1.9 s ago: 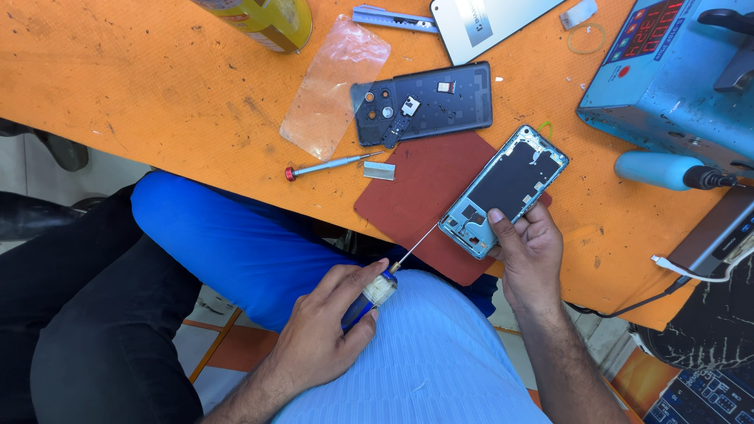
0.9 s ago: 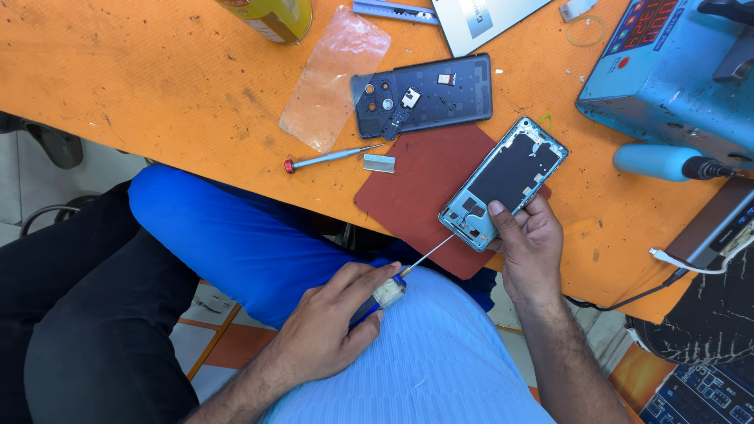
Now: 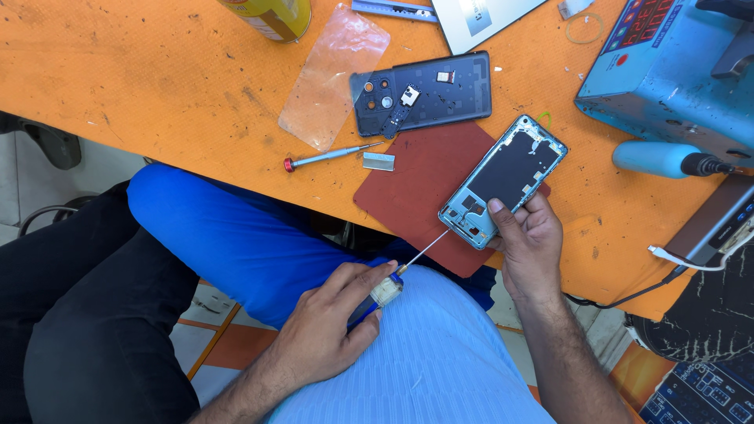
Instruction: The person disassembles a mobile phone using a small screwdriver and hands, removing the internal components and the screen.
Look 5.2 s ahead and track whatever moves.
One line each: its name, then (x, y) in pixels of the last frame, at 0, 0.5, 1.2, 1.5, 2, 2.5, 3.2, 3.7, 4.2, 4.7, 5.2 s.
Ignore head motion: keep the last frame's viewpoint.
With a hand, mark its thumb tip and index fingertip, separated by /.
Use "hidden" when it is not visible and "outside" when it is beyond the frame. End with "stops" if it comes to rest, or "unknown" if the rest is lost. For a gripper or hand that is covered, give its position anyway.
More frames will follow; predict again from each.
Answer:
blue and yellow electric rotary tool: (383, 293) (384, 292) (384, 289) (383, 285) (393, 296) (400, 300) (393, 307) (387, 292) (383, 287) (381, 284) (380, 297)
left hand: (375, 317)/(388, 261) (377, 315)/(389, 261) (378, 314)/(387, 259) (378, 310)/(385, 254) (385, 320)/(402, 267) (387, 325)/(410, 269) (379, 329)/(404, 275) (378, 315)/(393, 261) (377, 312)/(388, 256) (375, 309)/(385, 254) (371, 315)/(393, 272)

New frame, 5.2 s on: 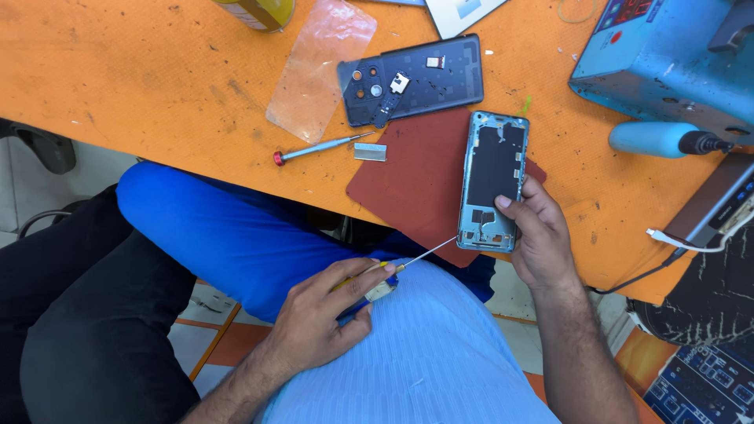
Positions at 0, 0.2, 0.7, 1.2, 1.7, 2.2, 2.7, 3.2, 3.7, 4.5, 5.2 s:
blue and yellow electric rotary tool: (376, 291) (379, 292) (381, 292) (381, 292) (383, 291) (384, 289) (384, 289) (386, 287) (388, 287) (389, 287) (371, 251)
left hand: (367, 309)/(388, 264) (367, 315)/(391, 273) (367, 315)/(393, 276) (367, 314)/(394, 277) (370, 312)/(396, 274) (374, 312)/(398, 273) (374, 310)/(399, 273) (375, 308)/(401, 271) (376, 308)/(404, 273) (377, 307)/(404, 271) (370, 270)/(371, 222)

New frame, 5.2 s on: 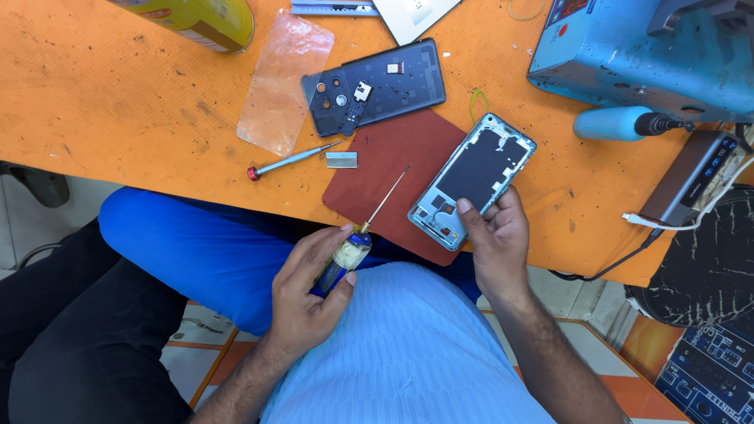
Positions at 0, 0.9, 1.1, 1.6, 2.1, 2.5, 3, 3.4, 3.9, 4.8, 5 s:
light blue phone frame: (472, 181) (457, 173) (457, 173) (457, 173) (457, 173) (452, 172) stops
blue and yellow electric rotary tool: (349, 256) (366, 294) (362, 309) (351, 334) (341, 272) (344, 272) (346, 273) (349, 268) (353, 263) (363, 251) (365, 247)
left hand: (350, 275)/(346, 228) (366, 317)/(377, 269) (362, 335)/(380, 285) (341, 352)/(365, 303) (338, 297)/(341, 243) (343, 297)/(345, 246) (343, 295)/(346, 246) (348, 290)/(349, 242) (353, 284)/(353, 238) (360, 272)/(363, 225) (362, 267)/(366, 221)
right hand: (465, 203)/(471, 183) (463, 260)/(454, 239) (454, 277)/(449, 262) (530, 255)/(543, 244) (414, 245)/(471, 180) (396, 222)/(460, 135) (394, 218)/(470, 131) (395, 218)/(469, 133) (396, 217)/(464, 147) (397, 215)/(461, 170) (397, 215)/(460, 172)

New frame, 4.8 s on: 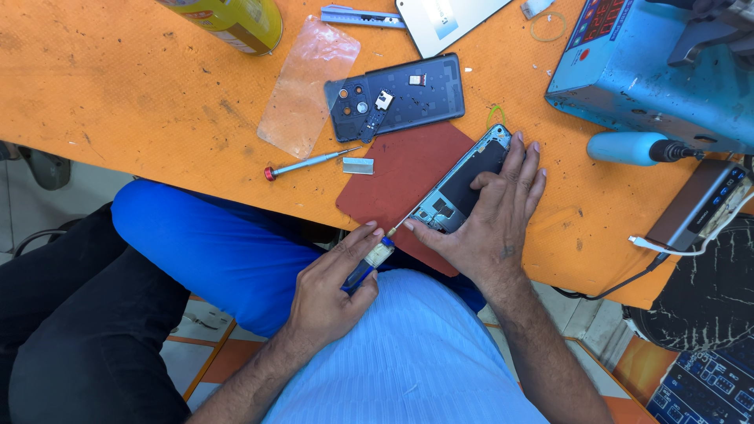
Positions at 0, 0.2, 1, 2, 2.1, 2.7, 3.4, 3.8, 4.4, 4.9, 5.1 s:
blue and yellow electric rotary tool: (376, 256) (379, 252) (383, 244) (386, 235) (386, 234) (392, 226) (400, 216) (402, 214) (408, 208) (413, 203) (416, 201)
left hand: (371, 276)/(378, 230) (374, 272)/(381, 227) (378, 265)/(387, 218) (381, 258)/(389, 207) (382, 256)/(389, 206) (387, 249)/(395, 198) (393, 240)/(402, 188) (396, 237)/(405, 185) (400, 232)/(412, 180) (405, 228)/(418, 176) (408, 227)/(421, 174)
right hand: (411, 222)/(477, 182) (411, 222)/(476, 184) (410, 221)/(476, 184) (411, 222)/(477, 183) (412, 222)/(476, 184) (427, 207)/(476, 183) stops

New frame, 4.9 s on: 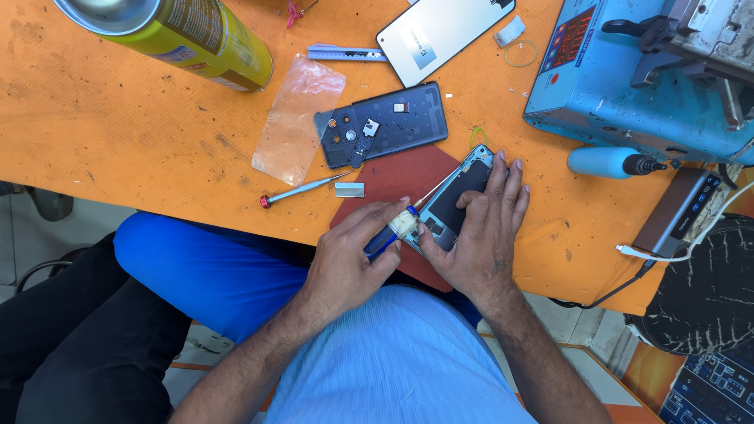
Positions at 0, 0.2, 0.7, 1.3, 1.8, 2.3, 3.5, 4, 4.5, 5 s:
blue and yellow electric rotary tool: (401, 224) (403, 221) (409, 219) (411, 216) (414, 213) (415, 212) (422, 209) (418, 216) (410, 224) (394, 232)
left hand: (395, 248)/(403, 198) (397, 246)/(406, 196) (400, 246)/(411, 192) (405, 239)/(412, 188) (411, 236)/(417, 186) (411, 235)/(416, 185) (420, 232)/(425, 182) (414, 238)/(419, 188) (404, 247)/(410, 194) (392, 254)/(396, 204)

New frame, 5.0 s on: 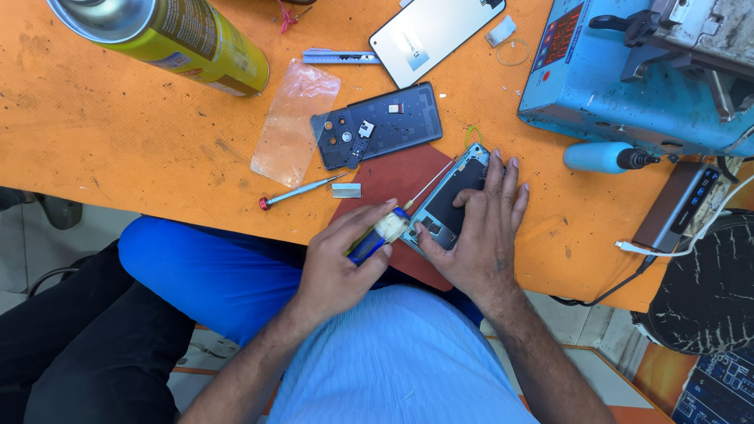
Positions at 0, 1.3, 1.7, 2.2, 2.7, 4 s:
blue and yellow electric rotary tool: (389, 228) (313, 301) (383, 238) (382, 301) (367, 361) (388, 240)
left hand: (387, 250)/(390, 201) (315, 330)/(330, 279) (380, 264)/(387, 212) (378, 334)/(398, 282) (346, 397)/(380, 350) (385, 262)/(388, 212)
right hand: (419, 226)/(461, 199) (621, 245)/(615, 244) (466, 213)/(500, 183) (471, 271)/(469, 265) (492, 335)/(503, 326) (430, 196)/(492, 141)

